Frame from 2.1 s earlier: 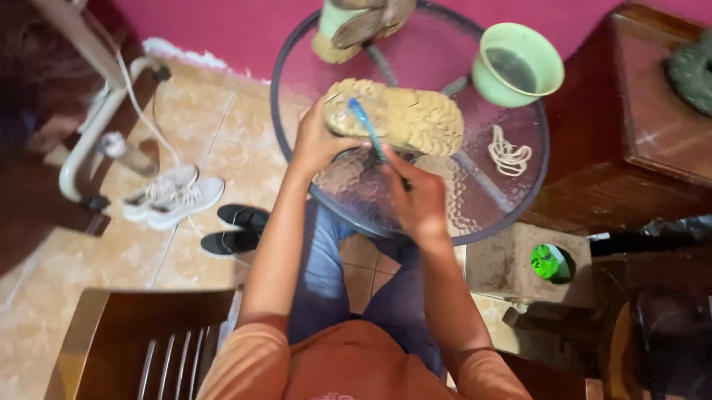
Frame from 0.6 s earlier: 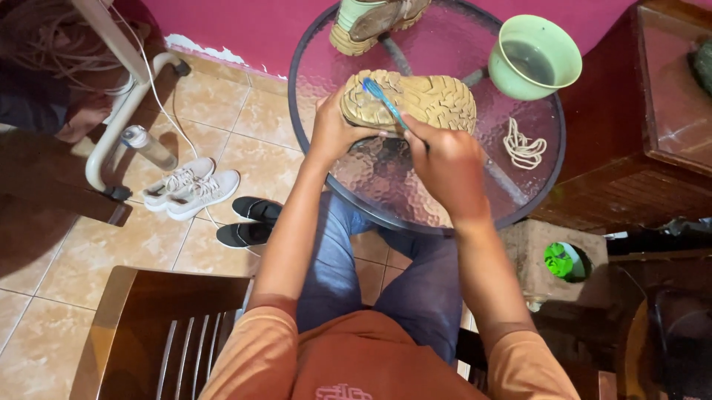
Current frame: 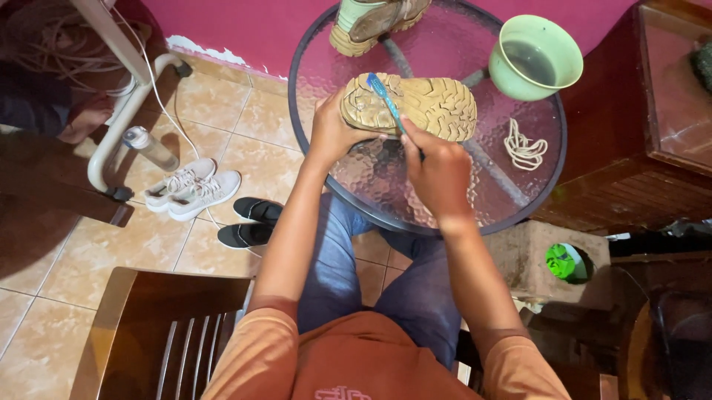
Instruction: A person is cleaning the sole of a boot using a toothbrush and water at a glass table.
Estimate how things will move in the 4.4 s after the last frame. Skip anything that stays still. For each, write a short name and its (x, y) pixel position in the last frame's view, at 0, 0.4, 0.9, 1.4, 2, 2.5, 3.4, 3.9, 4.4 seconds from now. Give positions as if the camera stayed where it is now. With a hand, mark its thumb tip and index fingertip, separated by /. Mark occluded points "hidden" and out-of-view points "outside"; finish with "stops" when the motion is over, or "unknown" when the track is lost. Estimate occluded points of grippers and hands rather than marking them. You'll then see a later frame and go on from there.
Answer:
blue toothbrush: (394, 111) (426, 126) (435, 116) (408, 128) (401, 117) (383, 124) (388, 151) (389, 139) (402, 142)
right hand: (408, 139)/(400, 120) (438, 154)/(436, 137) (444, 152)/(443, 129) (423, 160)/(418, 141) (412, 146)/(406, 125) (399, 154)/(394, 135) (410, 180)/(404, 158) (408, 163)/(399, 143) (418, 172)/(415, 151)

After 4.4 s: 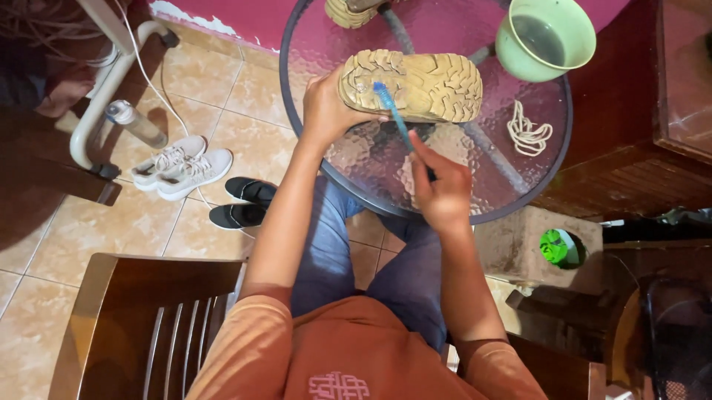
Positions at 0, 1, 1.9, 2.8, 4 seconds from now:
blue toothbrush: (402, 126) (377, 130) (392, 106) (408, 118) (408, 105)
left hand: (390, 117)/(360, 60) (390, 115)/(356, 52) (388, 114)/(354, 52) (389, 115)/(360, 61) (387, 119)/(361, 76)
right hand: (418, 158)/(415, 135) (394, 166)/(390, 143) (404, 143)/(402, 118) (420, 150)/(418, 126) (417, 139)/(416, 116)

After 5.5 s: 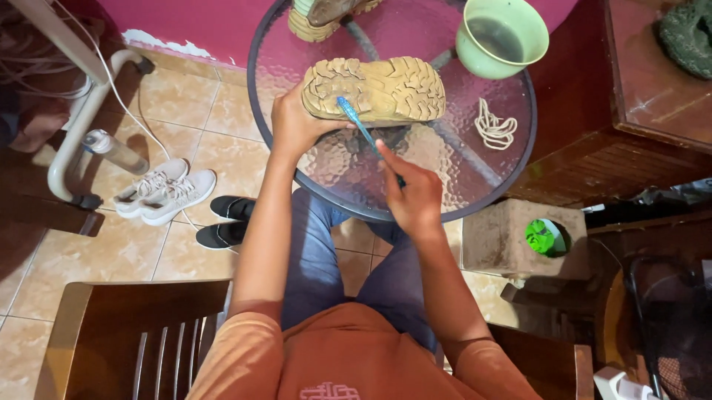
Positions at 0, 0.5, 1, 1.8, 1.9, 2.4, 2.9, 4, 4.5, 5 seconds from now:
boot with tan treaded sole: (374, 90) (373, 90) (376, 90) (375, 85) (376, 85) (376, 83) (376, 87) (377, 88) (377, 96) (383, 101)
blue toothbrush: (367, 136) (371, 136) (360, 126) (371, 123) (367, 109) (367, 104) (350, 107) (333, 111) (337, 109) (350, 107)
left hand: (355, 125)/(325, 84) (355, 126)/(322, 80) (354, 123)/(325, 82) (355, 121)/(325, 84) (355, 119)/(323, 84) (355, 115)/(323, 79) (351, 122)/(321, 88) (350, 118)/(326, 90) (349, 129)/(322, 102) (360, 133)/(331, 100)
right hand: (384, 166)/(378, 145) (383, 167)/(378, 144) (373, 162)/(366, 138) (382, 157)/(379, 134) (376, 143)/(374, 119) (375, 138)/(374, 114) (361, 144)/(357, 120) (347, 147)/(341, 124) (357, 139)/(344, 121) (368, 136)/(358, 119)

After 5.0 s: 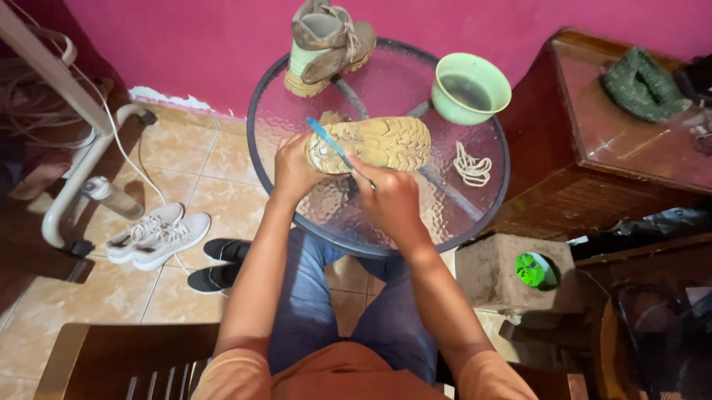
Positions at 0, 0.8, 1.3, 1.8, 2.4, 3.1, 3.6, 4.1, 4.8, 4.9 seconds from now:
blue toothbrush: (338, 150) (353, 157) (359, 161) (362, 161) (368, 163) (398, 152) (399, 156) (381, 166) (388, 160) (381, 155)
right hand: (355, 174)/(346, 160) (372, 184)/(363, 168) (375, 190)/(369, 172) (374, 190)/(368, 170) (380, 193)/(376, 174) (402, 175)/(402, 158) (408, 183)/(405, 165) (389, 197)/(385, 176) (396, 186)/(392, 169) (392, 179)/(385, 163)

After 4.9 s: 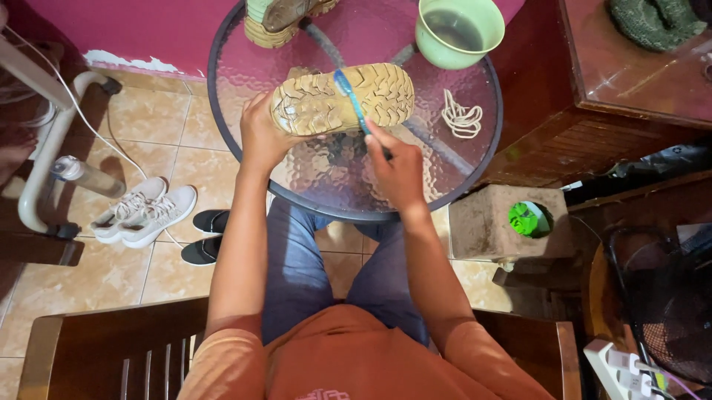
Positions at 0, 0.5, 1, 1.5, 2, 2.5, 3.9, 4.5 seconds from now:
blue toothbrush: (359, 111) (384, 117) (378, 128) (375, 128) (353, 125) (352, 116) (378, 118) (345, 130)
right hand: (373, 138)/(364, 120) (394, 145)/(392, 127) (389, 159)/(385, 138) (386, 159)/(385, 140) (365, 153)/(360, 134) (372, 143)/(364, 126) (399, 140)/(389, 124) (364, 142)/(351, 131)

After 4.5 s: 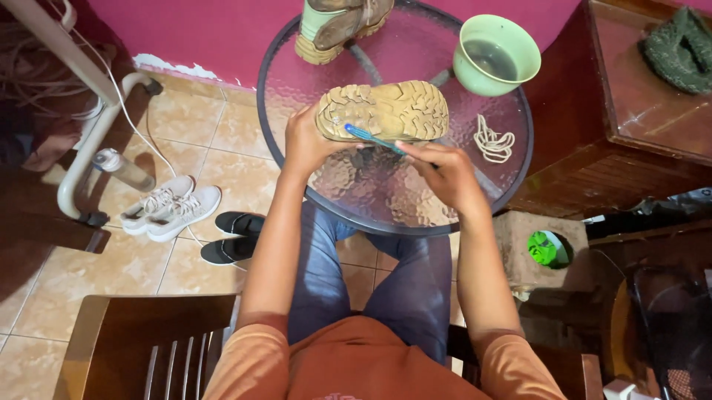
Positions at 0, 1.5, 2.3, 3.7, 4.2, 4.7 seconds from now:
blue toothbrush: (387, 144) (358, 122) (457, 135) (423, 154) (429, 160) (436, 156)
left hand: (367, 146)/(335, 116) (361, 147)/(330, 118) (365, 142)/(336, 100) (366, 144)/(338, 110) (366, 147)/(337, 106) (364, 145)/(338, 103)
right hand: (404, 157)/(394, 146) (380, 143)/(368, 129) (464, 165)/(461, 149) (434, 182)/(432, 162) (438, 194)/(438, 174) (447, 189)/(444, 170)

